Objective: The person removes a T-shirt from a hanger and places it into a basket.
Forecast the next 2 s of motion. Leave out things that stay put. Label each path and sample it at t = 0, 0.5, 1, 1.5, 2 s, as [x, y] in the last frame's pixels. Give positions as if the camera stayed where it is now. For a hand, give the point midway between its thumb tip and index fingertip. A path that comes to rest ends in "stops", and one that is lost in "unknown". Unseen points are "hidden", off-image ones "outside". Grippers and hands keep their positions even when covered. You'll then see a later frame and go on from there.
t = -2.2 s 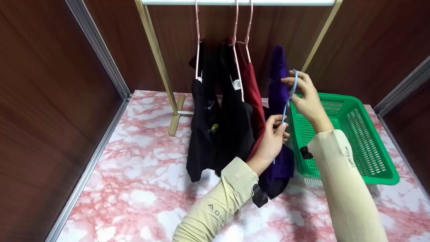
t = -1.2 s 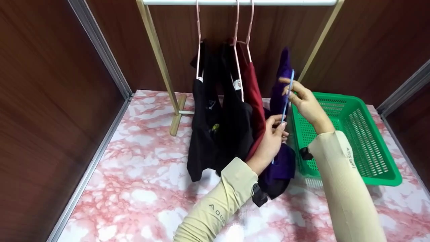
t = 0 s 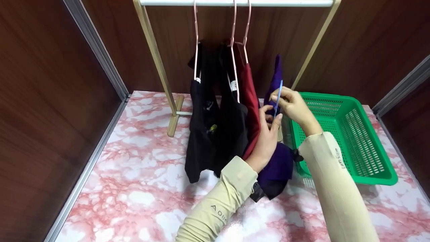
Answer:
blue clothes hanger: [276, 109] [276, 110] [271, 111] [272, 110] [267, 112]
right hand: [275, 97] [270, 97] [271, 92] [270, 87] [283, 77]

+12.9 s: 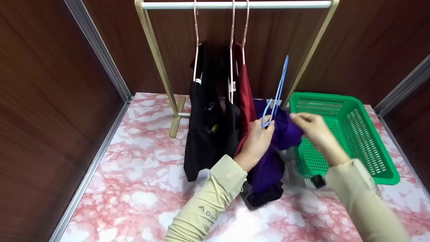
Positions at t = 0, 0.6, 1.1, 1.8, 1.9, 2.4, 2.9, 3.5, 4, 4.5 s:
purple T-shirt: [279, 141] [275, 150] [273, 153] [273, 150] [273, 150] [274, 152] [273, 153] [270, 157] stops
blue clothes hanger: [275, 108] [277, 108] [279, 107] [281, 105] [282, 106] [288, 102] [287, 92] [290, 79] [289, 66] [277, 63]
left hand: [276, 124] [280, 120] [280, 116] [278, 114] [280, 115] [283, 117] [282, 109] [286, 103] [284, 100] [277, 92]
right hand: [293, 114] [283, 131] [278, 137] [276, 137] unknown

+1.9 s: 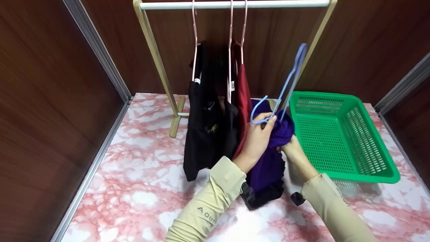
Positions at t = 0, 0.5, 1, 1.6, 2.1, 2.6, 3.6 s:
blue clothes hanger: [282, 105] [287, 101] [286, 91] [289, 78] [288, 65] [275, 62] [284, 68]
left hand: [279, 114] [282, 116] [281, 108] [285, 102] [283, 99] [276, 91] [276, 93]

